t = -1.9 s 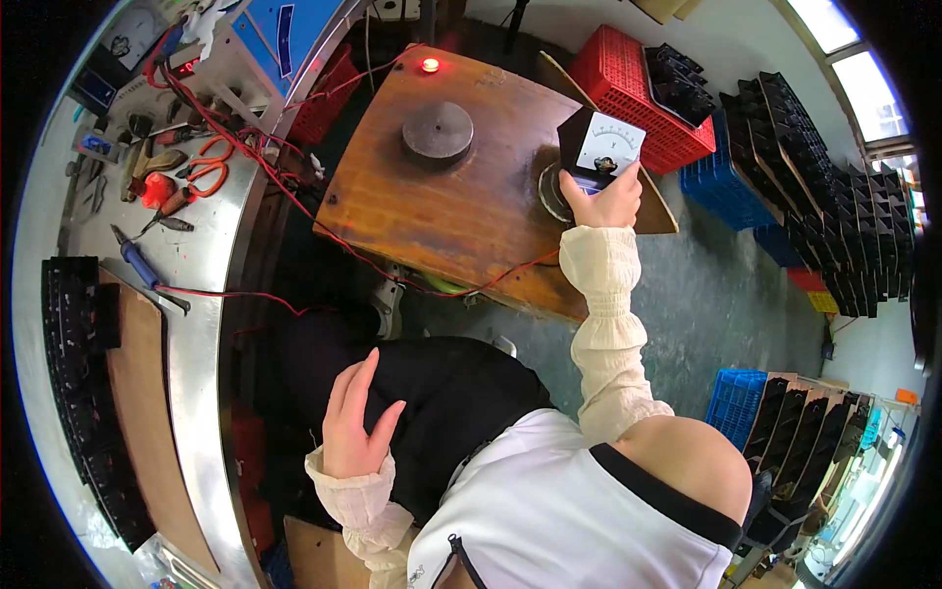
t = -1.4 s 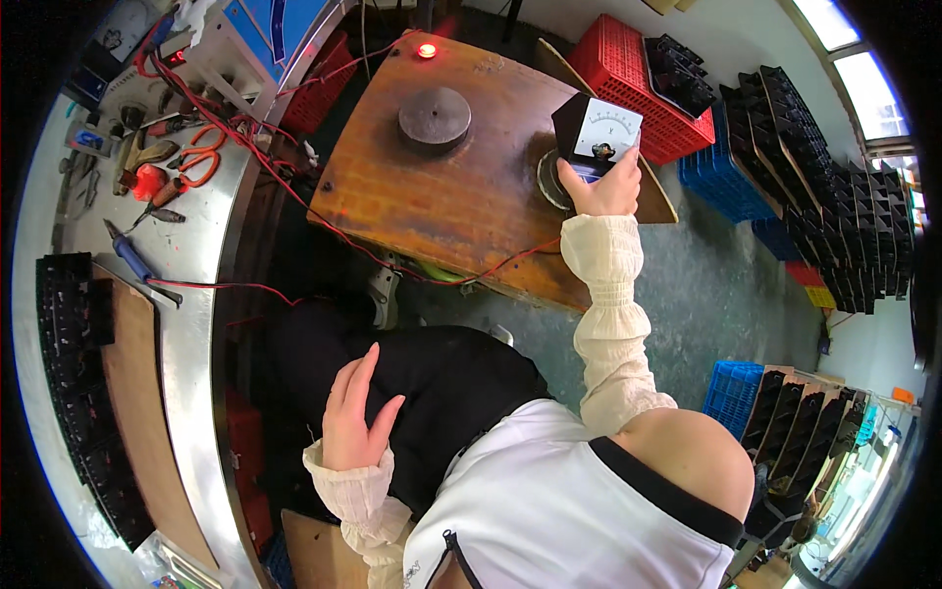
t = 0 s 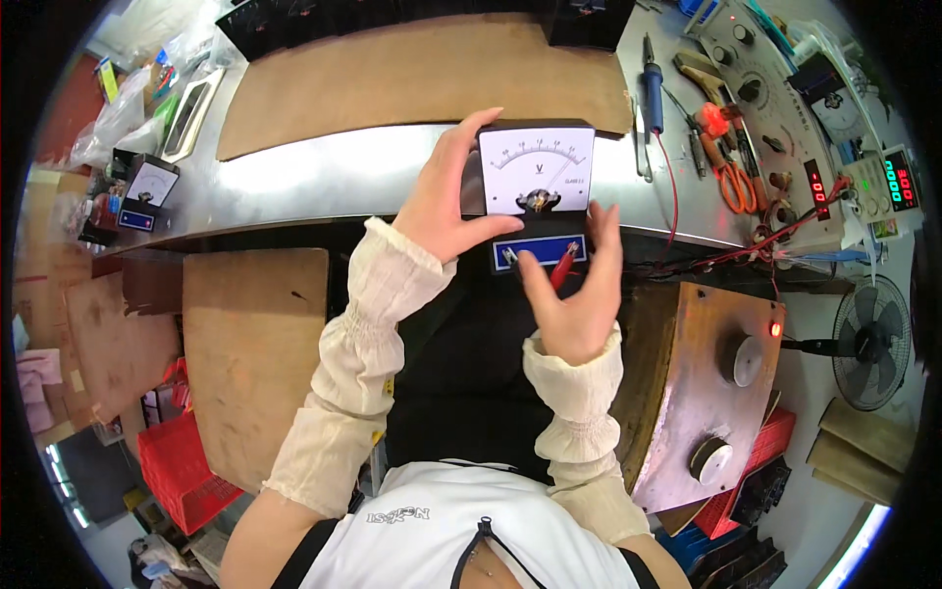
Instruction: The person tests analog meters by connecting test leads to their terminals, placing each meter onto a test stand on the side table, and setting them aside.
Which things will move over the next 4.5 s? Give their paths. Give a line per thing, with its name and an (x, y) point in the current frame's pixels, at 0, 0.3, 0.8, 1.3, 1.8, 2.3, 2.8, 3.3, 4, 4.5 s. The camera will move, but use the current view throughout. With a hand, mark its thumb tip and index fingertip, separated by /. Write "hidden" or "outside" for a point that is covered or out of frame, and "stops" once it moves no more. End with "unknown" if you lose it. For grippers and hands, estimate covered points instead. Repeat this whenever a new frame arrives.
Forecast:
analog voltmeter: (536, 191) (537, 185) (537, 187) (546, 185) (503, 216) (275, 448) (271, 447) stops
analog voltmeter: (589, 22) (589, 22) (589, 22) (589, 22) (589, 22) (589, 22) (589, 22) outside (497, 147) (517, 170)
red alligator clip test lead: (562, 268) (577, 267) (573, 269) (585, 268) (600, 308) (520, 296) (516, 318) (558, 334) (581, 304) (533, 275)
black alligator clip test lead: (515, 267) (515, 267) (515, 267) (515, 267) (560, 292) (489, 293) (489, 309) (539, 329) (554, 276) (502, 253)
left hand: (515, 227)/(492, 112) (516, 220)/(485, 110) (518, 226)/(482, 110) (522, 221)/(490, 99) (504, 244)/(435, 181) (292, 453)/(246, 438) (285, 302)/(243, 250) (598, 16)/outside (484, 191)/(426, 80) (491, 205)/(463, 99)
right hand: (528, 262)/(614, 208) (561, 286)/(618, 253) (561, 286)/(582, 266) (568, 274)/(588, 263) (574, 304)/(584, 285) (497, 298)/(503, 286) (495, 320)/(499, 302) (543, 339)/(550, 325) (545, 287)/(561, 275) (496, 271)/(519, 264)

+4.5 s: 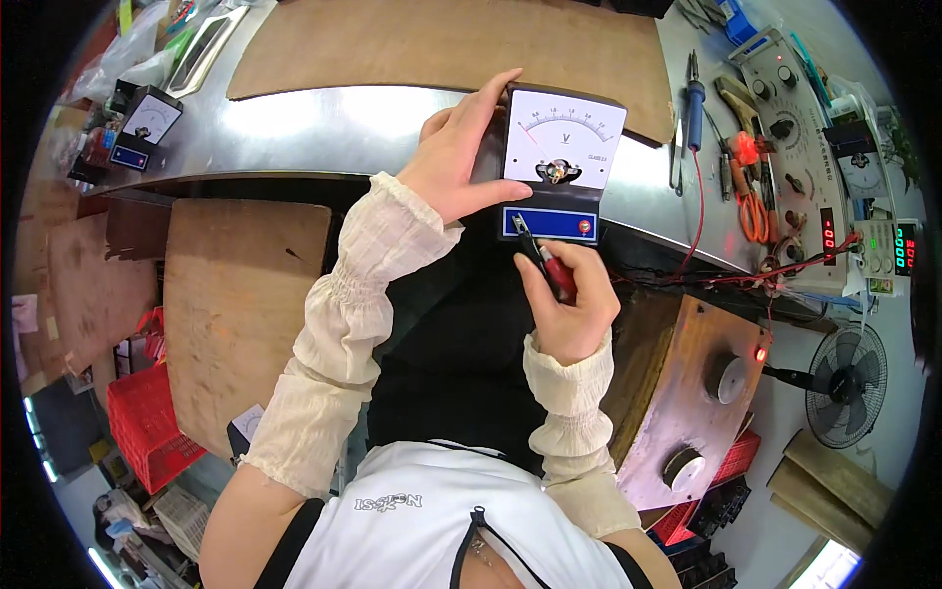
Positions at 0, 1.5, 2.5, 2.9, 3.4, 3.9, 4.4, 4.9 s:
analog voltmeter: (559, 162) (664, 313) (695, 472) (704, 476) (585, 176) (573, 168) stops
red alligator clip test lead: (559, 274) hidden hidden hidden (599, 252) (599, 255) (601, 258) (594, 269)
black alligator clip test lead: (530, 246) hidden hidden hidden hidden (564, 248) stops
left hand: (525, 194)/(516, 77) (574, 319)/(625, 250) (561, 348)/(609, 324) (538, 317)/(571, 281) (556, 205)/(561, 88) (551, 197)/(548, 85) (555, 197)/(552, 75) (547, 198)/(555, 82)
right hand: (520, 264)/(547, 260) (622, 341)/(708, 357) (679, 450)/(691, 492) (694, 453)/(702, 492) (545, 232)/(655, 197) (588, 266)/(619, 255) (592, 269)/(609, 262) (580, 273)/(601, 271)

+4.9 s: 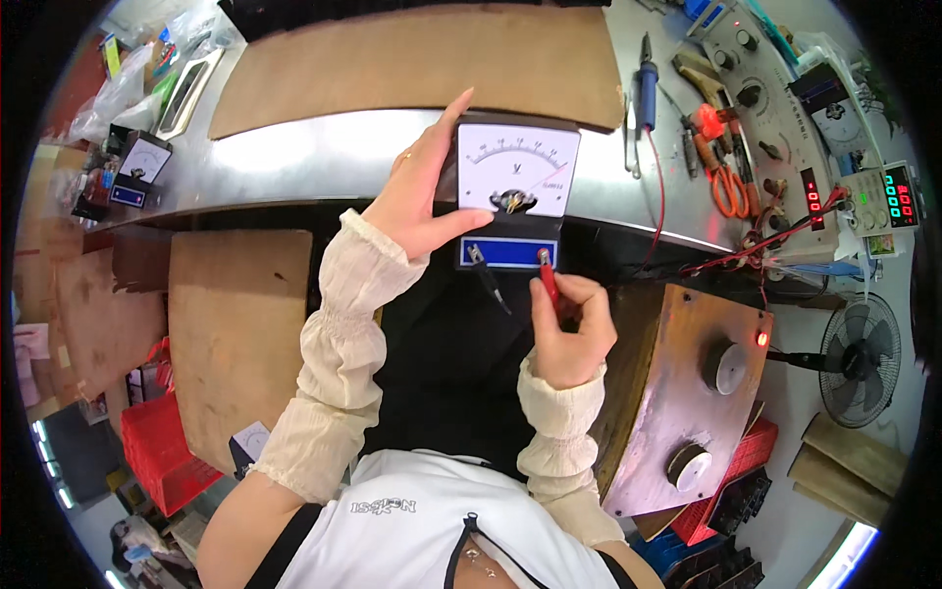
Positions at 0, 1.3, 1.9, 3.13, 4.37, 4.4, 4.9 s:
analog voltmeter: (514, 184) (705, 477) (506, 188) (507, 165) (230, 405) (234, 405) (241, 434)
red alligator clip test lead: (549, 281) hidden hidden (555, 260) (526, 294) stops
left hand: (486, 216)/(472, 98) (544, 305)/(589, 260) (484, 244)/(442, 123) (489, 207)/(454, 105) (218, 408)/(207, 372) (224, 416)/(220, 386) (225, 277)/(201, 236)
right hand: (535, 287)/(556, 282) (693, 458)/(703, 501) (467, 265)/(578, 190) (540, 260)/(559, 259) (500, 293)/(507, 281) (501, 293)/(509, 282) (506, 293)/(516, 284)

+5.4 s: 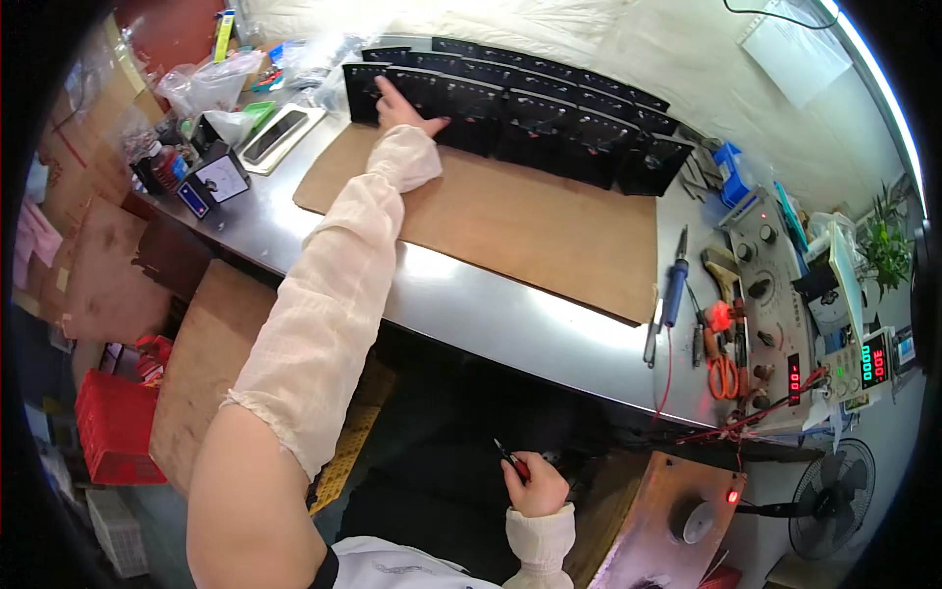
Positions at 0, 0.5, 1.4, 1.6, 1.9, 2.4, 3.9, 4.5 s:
analog voltmeter: (471, 116) (487, 191) (573, 336) (573, 336) (573, 333) (563, 332) outside outside
analog voltmeter: (418, 100) (420, 154) (460, 175) stops
analog voltmeter: (365, 93) (367, 125) (389, 148) stops
red alligator clip test lead: (520, 467) (546, 466) (569, 456) (546, 428) (576, 424) (585, 403) hidden hidden
black alligator clip test lead: (505, 454) (535, 452) (556, 431) (534, 400) stops
left hand: (446, 123)/(374, 79) (420, 199)/(384, 118) (534, 360)/(531, 300) (539, 354)/(551, 260) (539, 356)/(555, 263) (534, 354)/(550, 259) (508, 510)/(560, 495) unknown
right hand: (505, 462)/(516, 457) (535, 461)/(545, 457) (540, 433)/(557, 438) (523, 409)/(540, 412) (548, 421)/(581, 414) (572, 408)/(586, 409) outside outside

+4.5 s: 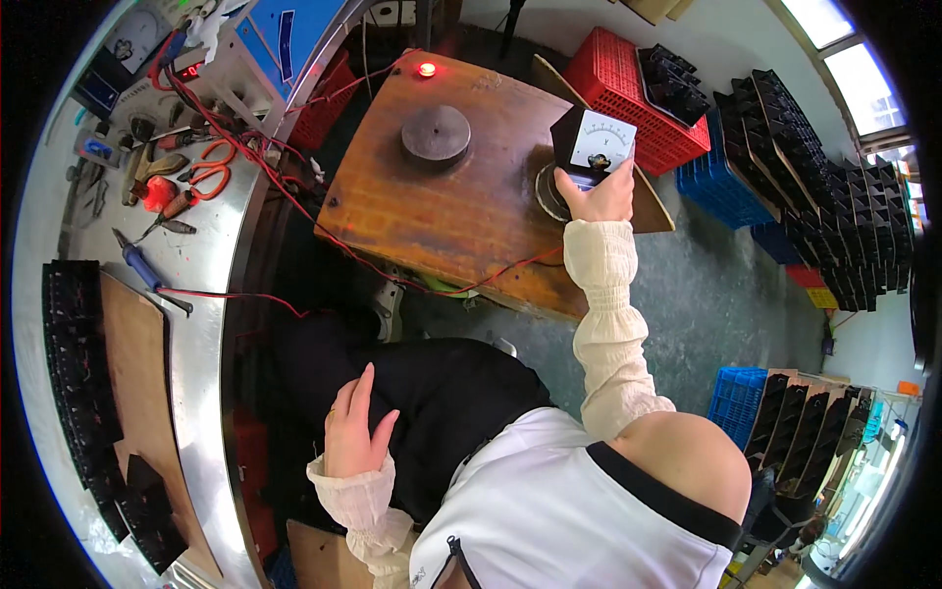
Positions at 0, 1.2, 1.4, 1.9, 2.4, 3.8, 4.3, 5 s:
analog voltmeter: (593, 147) (215, 422) (204, 430) (216, 405) (473, 68) (202, 432) (201, 423) (202, 408)
red alligator clip test lead: hidden (260, 413) (260, 410) hidden hidden (254, 392) (263, 394) (272, 370)
right hand: (562, 175)/(633, 148) (269, 443)/(201, 376) (266, 419)/(215, 365) (279, 419)/(201, 359) (434, 117)/(505, 77) (260, 401)/(218, 358) (263, 409)/(260, 377) (274, 385)/(270, 367)

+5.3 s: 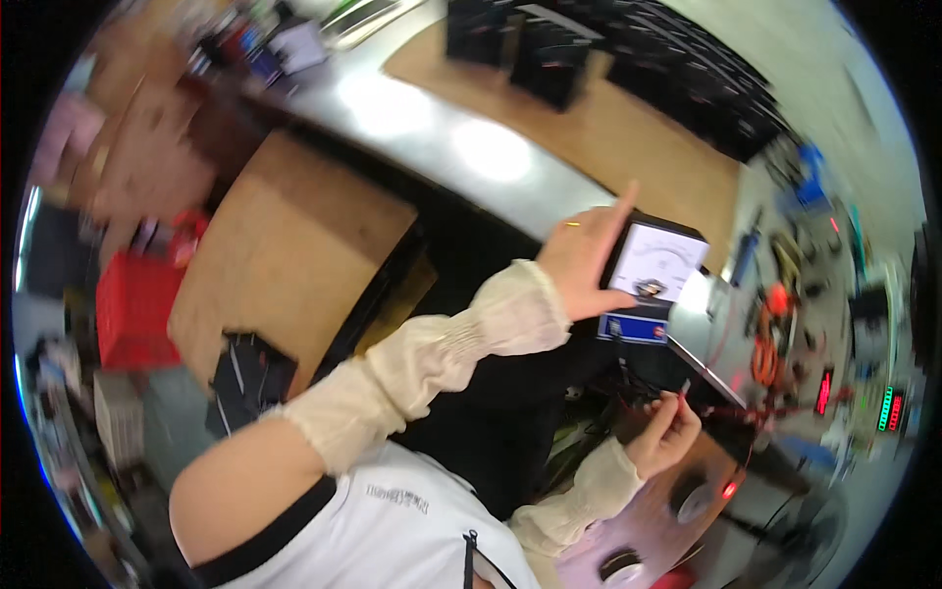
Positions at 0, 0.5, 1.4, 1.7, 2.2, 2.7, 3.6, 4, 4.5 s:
analog voltmeter: (651, 275) (287, 264) (278, 304) (275, 317) (275, 317) (275, 317) (275, 317) hidden hidden
analog voltmeter: (553, 59) (553, 59) (567, 70) (613, 215) (630, 260) (626, 259) (630, 284) (654, 564) (632, 578)
red alligator clip test lead: (680, 399) (576, 372) (574, 405) (617, 419) (593, 355) (629, 354) hidden hidden hidden
black alligator clip test lead: (621, 358) (535, 359) (565, 386) (614, 397) (590, 321) (579, 320) hidden hidden hidden
left hand: (624, 301)/(630, 188) (294, 280)/(249, 228) (556, 60)/(575, 29) (583, 287)/(613, 278) (600, 265)/(626, 164) (593, 272)/(628, 169) (606, 313)/(643, 209) (589, 405)/(657, 383) (571, 410)/(632, 409)
right hand: (653, 390)/(666, 386) (554, 362)/(560, 355) (557, 391)/(571, 385) (599, 396)/(613, 398) (577, 333)/(596, 335) (617, 352)/(632, 357) (568, 328)/(682, 323) (640, 536)/(645, 582) (622, 555)/outside

